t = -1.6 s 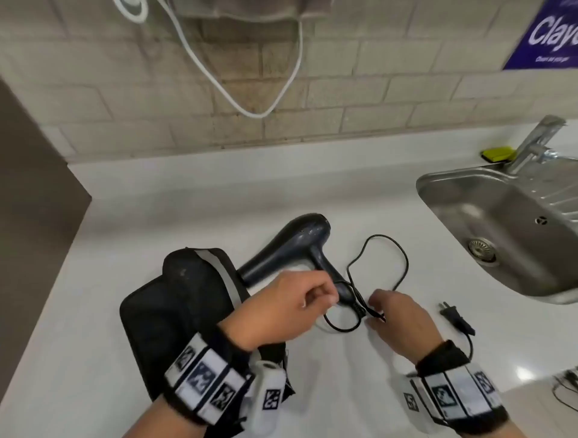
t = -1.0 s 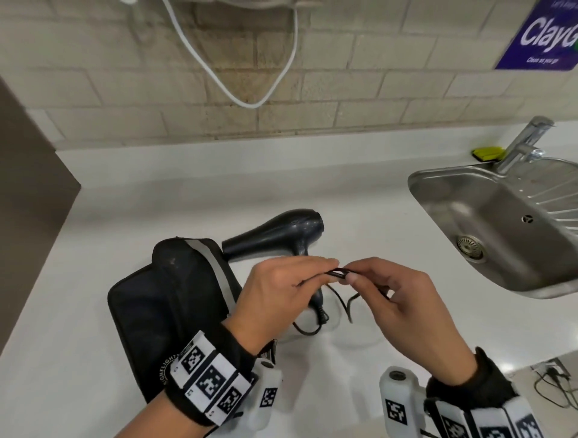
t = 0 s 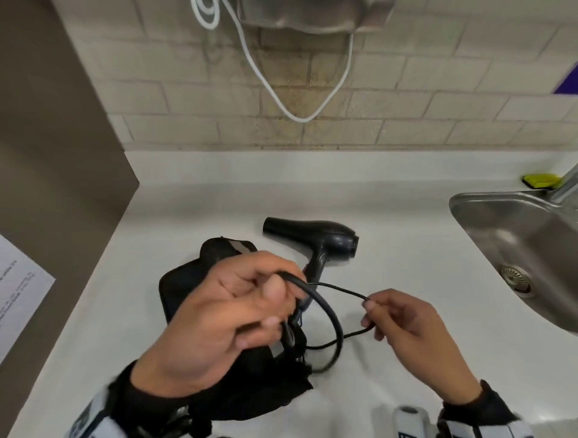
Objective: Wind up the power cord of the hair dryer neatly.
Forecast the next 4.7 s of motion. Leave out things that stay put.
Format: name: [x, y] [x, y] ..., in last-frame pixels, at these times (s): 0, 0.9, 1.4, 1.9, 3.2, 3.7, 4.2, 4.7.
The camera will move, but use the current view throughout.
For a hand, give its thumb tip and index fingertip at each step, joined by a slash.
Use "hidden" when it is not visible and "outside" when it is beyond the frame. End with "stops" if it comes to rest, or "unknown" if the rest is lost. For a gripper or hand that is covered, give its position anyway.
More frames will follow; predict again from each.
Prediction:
black hair dryer: [322, 238] [322, 238] [322, 238] [299, 274] [310, 234] [310, 258] [292, 259] [303, 259]
black power cord: [327, 312] [394, 253] [325, 199] [307, 234] [372, 185] [331, 216] [288, 202] [270, 244]
left hand: [275, 286]/[293, 285] [299, 302]/[258, 320] [209, 160]/[211, 214] [331, 239]/[290, 267] [290, 273]/[277, 304] [298, 240]/[292, 279] [240, 199]/[251, 229] [244, 200]/[272, 191]
right hand: [369, 303]/[364, 311] [529, 249]/[525, 284] [432, 261]/[419, 268] [315, 242]/[303, 229] [411, 191]/[403, 190] [347, 214]/[338, 224] [307, 237]/[308, 231] [325, 288]/[311, 277]

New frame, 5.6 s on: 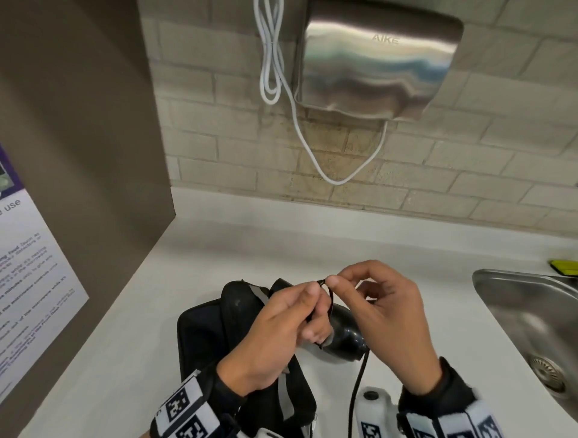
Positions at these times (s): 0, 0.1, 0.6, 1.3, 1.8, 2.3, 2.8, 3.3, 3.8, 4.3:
black hair dryer: [340, 331] [333, 331] [326, 321] [332, 322] [319, 318] [323, 322] [330, 322] [338, 325] [326, 309] [324, 309]
black power cord: [328, 294] [324, 292] [285, 287] [330, 312] [310, 301] [288, 295] [327, 319] [330, 310] [336, 314] [326, 319]
left hand: [315, 282]/[325, 314] [306, 276]/[320, 307] [261, 259]/[293, 254] [338, 316]/[358, 315] [310, 297]/[334, 315] [281, 280]/[315, 287] [328, 307]/[354, 297] [334, 307]/[344, 332] [331, 299]/[327, 332] [309, 308]/[325, 334]
right hand: [330, 281]/[336, 286] [332, 285]/[335, 292] [351, 370]/[342, 369] [359, 301]/[342, 301] [330, 312]/[315, 303] [317, 435]/[312, 435] [355, 334]/[331, 338] [351, 308]/[355, 306] [346, 313]/[330, 335] [343, 315]/[327, 333]

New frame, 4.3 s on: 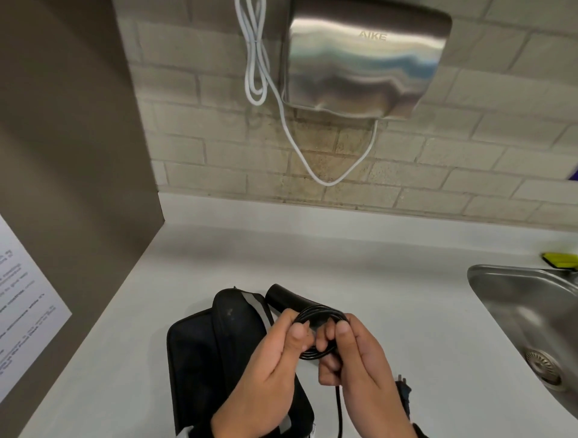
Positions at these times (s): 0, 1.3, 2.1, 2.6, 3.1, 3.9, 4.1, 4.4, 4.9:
black hair dryer: [318, 320] [324, 323] [327, 327] [335, 334] [335, 331] [341, 319] [341, 319] [340, 318] [340, 312]
black power cord: [320, 331] [323, 337] [315, 334] [319, 330] [309, 331] [315, 333] [313, 333] [318, 337] [335, 343]
left hand: [302, 320]/[320, 346] [304, 319]/[322, 324] [306, 316]/[317, 329] [302, 313]/[315, 318] [290, 319]/[306, 325] [298, 318]/[317, 324] [294, 323]/[312, 328] [299, 325]/[314, 334] [322, 332]/[332, 340]
right hand: [338, 326]/[322, 346] [325, 346]/[329, 351] [348, 340]/[325, 360] [411, 350]/[366, 352] [425, 376]/[415, 329] [391, 344]/[388, 301] [432, 351]/[405, 314] [465, 388]/[439, 366] [372, 350]/[380, 348]

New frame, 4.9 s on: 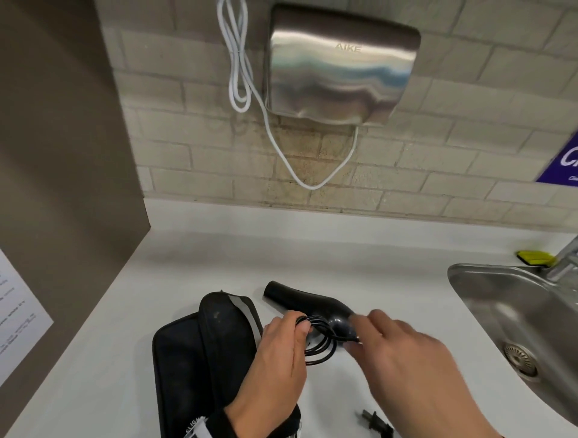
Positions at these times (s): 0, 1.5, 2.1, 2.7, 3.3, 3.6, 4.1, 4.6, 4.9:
black hair dryer: [322, 310] [314, 312] [315, 306] [321, 318] [321, 322] [320, 317] [319, 318] [320, 320] [307, 318]
black power cord: [317, 340] [307, 340] [303, 325] [299, 321] [302, 324] [308, 337] [305, 336] [314, 345] [319, 357]
left hand: [305, 330]/[316, 338] [301, 330]/[309, 332] [298, 314]/[315, 319] [292, 306]/[301, 297] [291, 312]/[298, 303] [297, 326]/[307, 317] [292, 325]/[302, 319] [306, 333]/[309, 333] [315, 349]/[316, 339]
right hand: [351, 344]/[360, 342] [308, 347]/[303, 339] [309, 339]/[308, 327] [350, 356]/[343, 359] [408, 340]/[386, 317] [395, 357]/[391, 304] [417, 344]/[412, 322] [336, 368]/[335, 364] [323, 325]/[316, 331]

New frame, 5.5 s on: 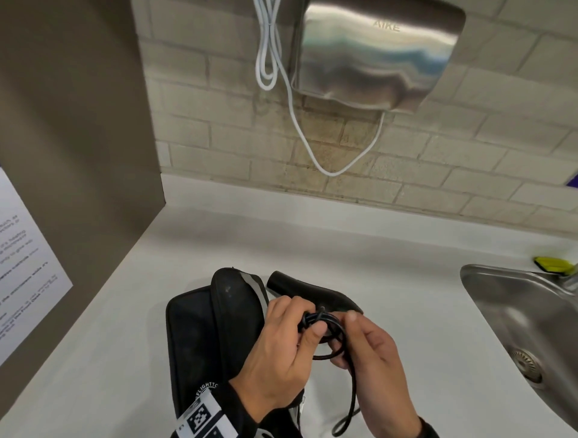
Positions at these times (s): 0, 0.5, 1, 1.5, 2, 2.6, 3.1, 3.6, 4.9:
black hair dryer: [327, 301] [333, 299] [339, 287] [354, 283] [357, 289] [341, 289] [335, 292] stops
black power cord: [326, 333] [321, 325] [320, 313] [333, 304] [336, 299] [328, 309] [336, 317] [333, 324] [354, 335]
left hand: [323, 323]/[320, 324] [327, 307]/[337, 316] [324, 295]/[334, 313] [326, 274]/[326, 311] [322, 276]/[331, 300] [317, 290]/[329, 298] [323, 307]/[336, 314] [323, 305]/[331, 319] [357, 329]/[352, 320]
right hand: [345, 310]/[323, 322] [331, 333]/[325, 329] [327, 327]/[336, 319] [346, 316]/[338, 324] [396, 337]/[371, 329] unknown

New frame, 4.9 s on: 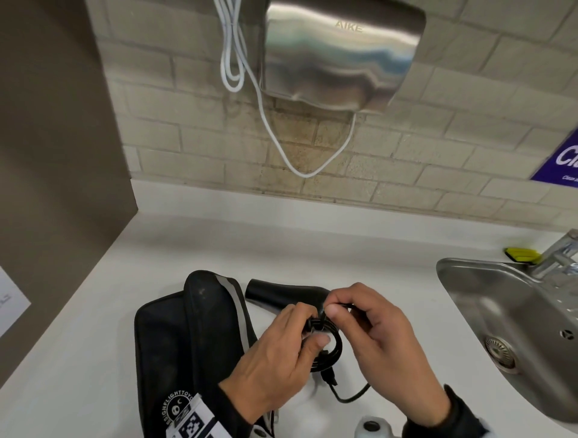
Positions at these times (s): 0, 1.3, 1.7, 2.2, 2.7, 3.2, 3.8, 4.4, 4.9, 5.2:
black power cord: [323, 341] [320, 346] [315, 344] [318, 337] [321, 339] [317, 336] [313, 339] [316, 351] [310, 351] [312, 356]
left hand: [327, 335]/[324, 324] [314, 323]/[323, 314] [311, 322]/[319, 311] [331, 362]/[329, 308] [330, 362]/[333, 314] [324, 358]/[327, 313] [318, 360]/[322, 316] [321, 357]/[331, 335] [318, 339]/[319, 334] [320, 343]/[317, 337]
right hand: [329, 308]/[324, 317] [323, 354]/[346, 332] [323, 350]/[320, 338] [345, 335]/[336, 362] [392, 384]/[362, 354] [390, 411]/[422, 384] [354, 372]/[371, 329] [414, 324]/[397, 344] [354, 334]/[350, 323] [344, 324]/[342, 324]

